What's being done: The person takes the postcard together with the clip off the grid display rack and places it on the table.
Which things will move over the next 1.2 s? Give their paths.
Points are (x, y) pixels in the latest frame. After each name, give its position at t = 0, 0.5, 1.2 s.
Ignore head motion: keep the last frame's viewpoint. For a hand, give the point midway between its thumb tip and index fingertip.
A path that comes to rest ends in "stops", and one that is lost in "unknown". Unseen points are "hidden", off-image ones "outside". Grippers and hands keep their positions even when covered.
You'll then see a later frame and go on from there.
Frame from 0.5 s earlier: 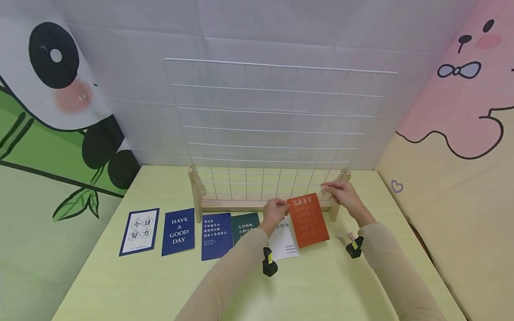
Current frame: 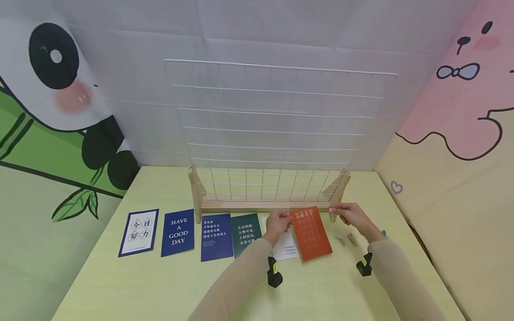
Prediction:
red-orange postcard: (311, 234) (312, 241) (316, 243)
small wooden clip: (332, 215) (333, 226) (332, 230)
right hand: (322, 208) (324, 221) (324, 225)

